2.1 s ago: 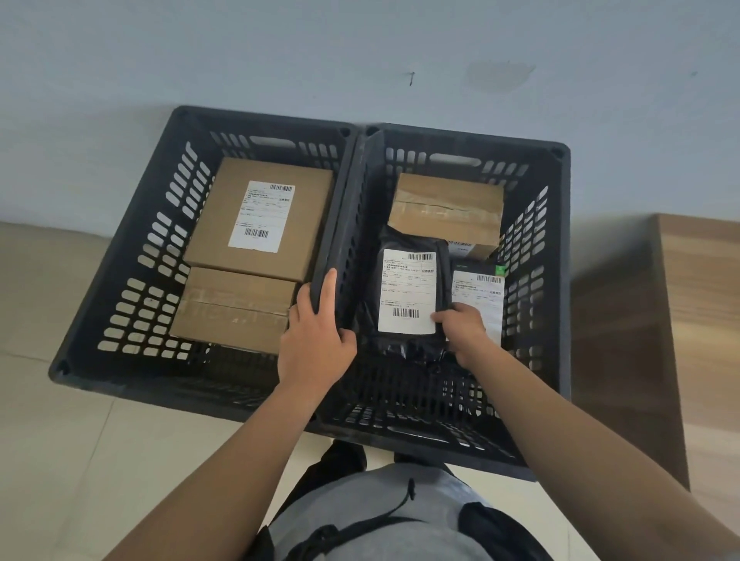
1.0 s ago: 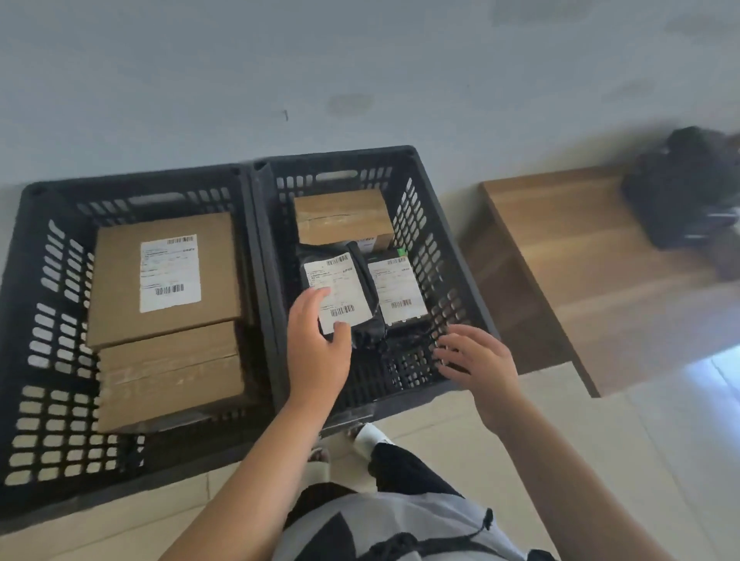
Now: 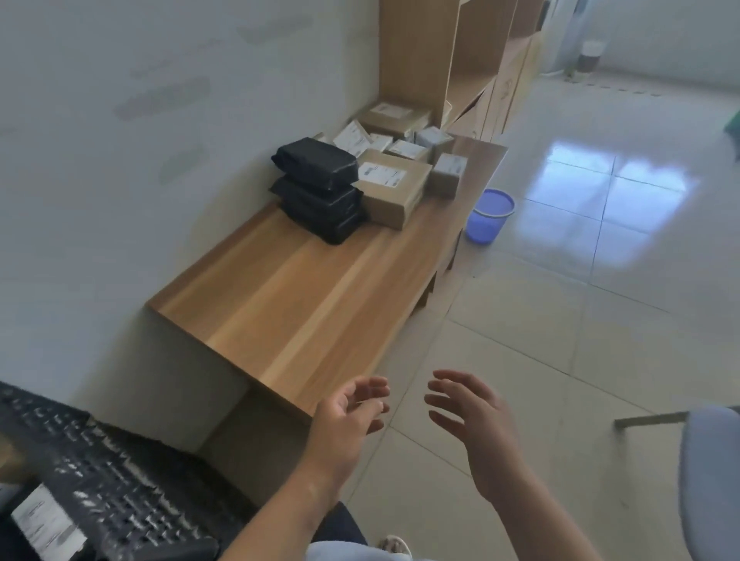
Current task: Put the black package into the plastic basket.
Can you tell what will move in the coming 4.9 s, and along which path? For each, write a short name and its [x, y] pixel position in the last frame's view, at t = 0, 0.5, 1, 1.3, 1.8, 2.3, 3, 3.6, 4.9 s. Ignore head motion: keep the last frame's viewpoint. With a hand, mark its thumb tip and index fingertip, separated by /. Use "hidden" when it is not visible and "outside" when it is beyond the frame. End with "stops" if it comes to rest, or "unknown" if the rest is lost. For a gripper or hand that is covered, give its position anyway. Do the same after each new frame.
black plastic package with white label: [316, 163] [316, 163] [316, 163] [316, 163] [315, 163] [337, 130] [428, 129] [468, 83] [483, 111]
left hand: [376, 399]/[389, 387] [421, 248]/[428, 237] [425, 193]/[429, 184] [388, 174]/[375, 168] [354, 160]/[318, 159] [364, 117]/[344, 126] [463, 113]/[450, 132] [502, 74]/[458, 63] [526, 106]/[485, 91]
right hand: [442, 385]/[433, 378] [481, 247]/[473, 244] [459, 181]/[455, 181] [428, 158]/[424, 158] [458, 156]/[453, 155] [462, 143]/[458, 142] [469, 103]/[444, 129] [508, 67]/[487, 61] [529, 86]/[500, 91]

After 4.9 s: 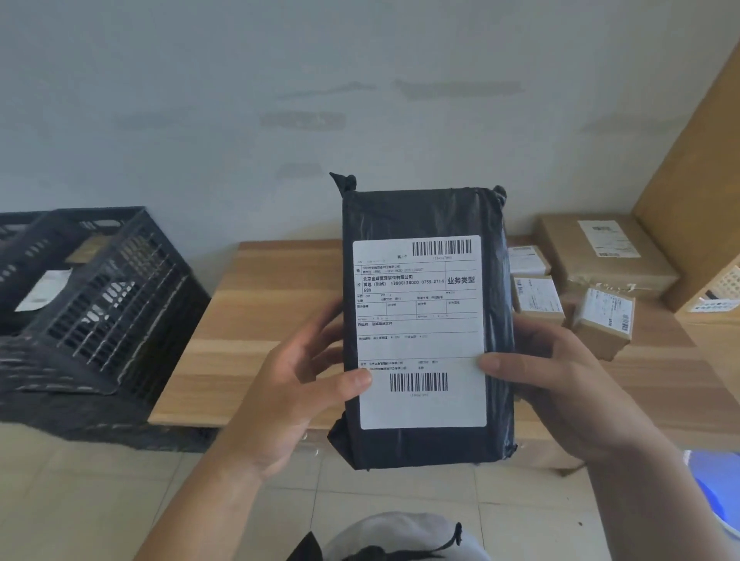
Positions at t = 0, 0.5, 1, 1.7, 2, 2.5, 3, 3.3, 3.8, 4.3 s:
black plastic package with white label: [424, 327] [106, 471] outside outside outside outside outside outside outside [20, 256]
left hand: [370, 381]/[366, 302] outside outside outside outside outside outside outside outside outside/[2, 246]
right hand: [484, 365]/[455, 325] [120, 513]/[117, 453] outside outside outside outside outside outside outside outside

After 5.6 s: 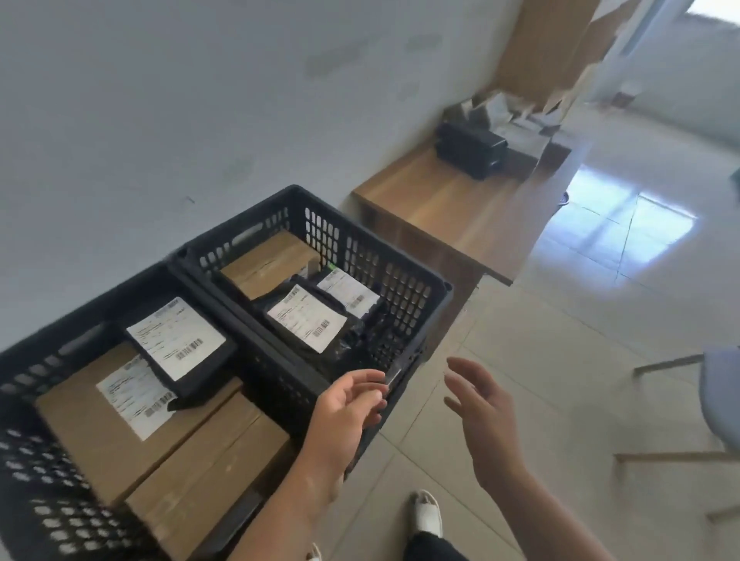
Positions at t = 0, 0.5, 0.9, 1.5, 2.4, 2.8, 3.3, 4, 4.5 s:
black plastic package with white label: [471, 139] [471, 139] [471, 139] [471, 139] [472, 135] [453, 147] [471, 134] [554, 115] [567, 102]
left hand: [376, 391]/[384, 379] [538, 343]/[549, 337] [577, 298]/[587, 294] [596, 187]/[599, 185] [525, 133]/[503, 129] [502, 140]/[477, 134] [522, 114]/[497, 111] [608, 93]/[589, 103] [619, 77]/[608, 86]
right hand: [448, 376]/[443, 362] [603, 338]/[603, 326] [641, 296]/[640, 285] [656, 202]/[651, 195] [596, 135]/[593, 132] [586, 125]/[582, 124] [576, 104]/[573, 103] [621, 71]/[592, 91] [631, 65]/[608, 75]

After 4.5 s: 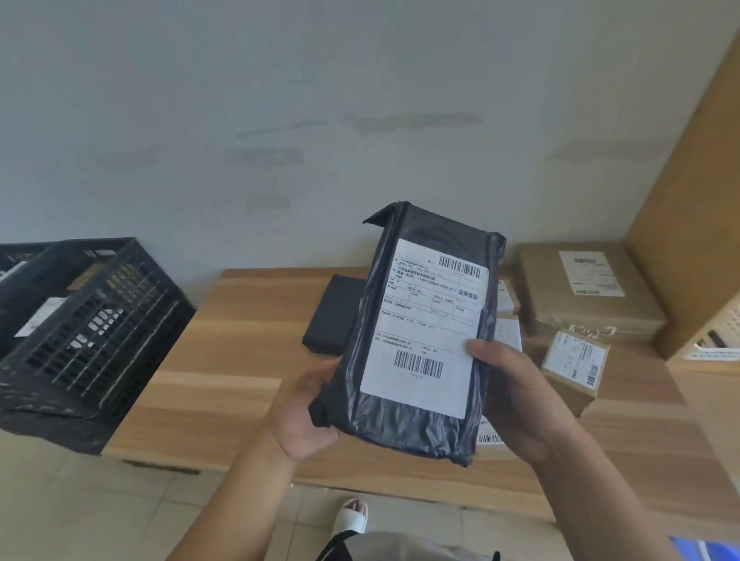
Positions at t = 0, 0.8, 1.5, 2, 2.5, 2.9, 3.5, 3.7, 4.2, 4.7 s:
black plastic package with white label: [419, 332] [475, 345] [440, 394] [321, 428] outside outside outside outside outside outside
left hand: [365, 345]/[389, 352] [413, 392]/[415, 302] [388, 448]/[401, 379] [263, 492]/[283, 422] outside outside outside outside outside outside
right hand: [461, 349]/[433, 333] [543, 368]/[511, 340] [502, 418]/[474, 388] [369, 471]/[367, 417] outside outside outside outside outside outside

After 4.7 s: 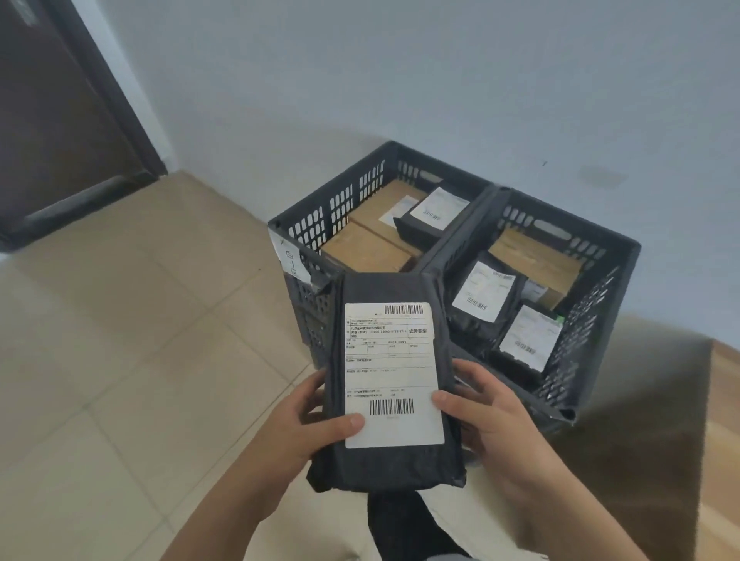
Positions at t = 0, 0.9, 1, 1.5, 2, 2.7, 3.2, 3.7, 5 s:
black plastic package with white label: [390, 379] [385, 173] [396, 178] [402, 193] stops
left hand: [365, 422]/[349, 365] [373, 170]/[368, 152] [382, 172]/[379, 157] [394, 192]/[394, 171] [397, 219]/[415, 193] [456, 264]/[467, 264] [650, 557]/outside outside outside
right hand: [434, 393]/[433, 366] [418, 245]/[447, 242] [415, 255]/[443, 251] [411, 264]/[439, 262] [408, 268]/[438, 261] [464, 308]/[485, 304] outside outside outside

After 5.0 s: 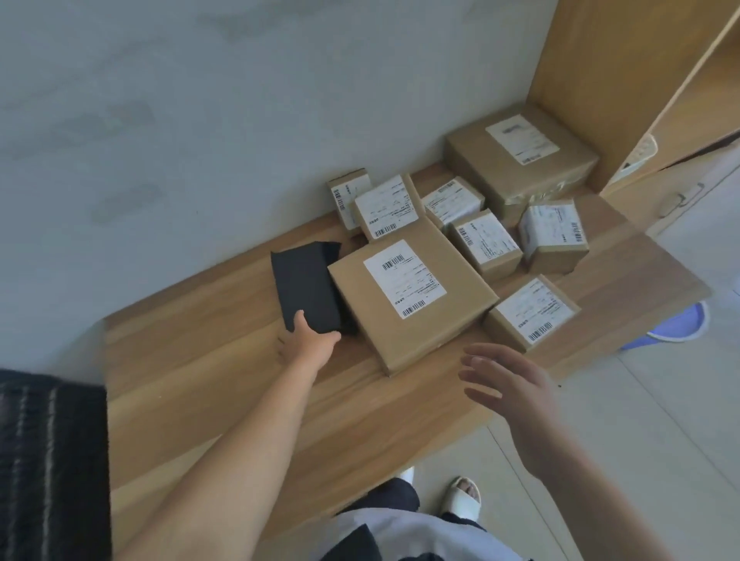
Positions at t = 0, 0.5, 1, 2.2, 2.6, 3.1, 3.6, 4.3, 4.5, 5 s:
black plastic package with white label: [309, 288] [309, 287] [285, 299] [465, 296] [504, 292] [506, 281] [509, 295] [413, 468] outside outside
left hand: [336, 333]/[297, 310] [339, 318]/[288, 293] [274, 335]/[281, 324] [603, 415]/[489, 327] [665, 387]/[593, 314] [670, 388]/[585, 316] [649, 415]/[575, 338] outside outside unknown
right hand: [474, 360]/[464, 352] [474, 352]/[463, 346] [392, 311]/[383, 308] [630, 321]/[567, 284] [693, 304]/[631, 272] [715, 323]/[632, 272] [719, 331]/[640, 288] outside/[519, 513] outside outside

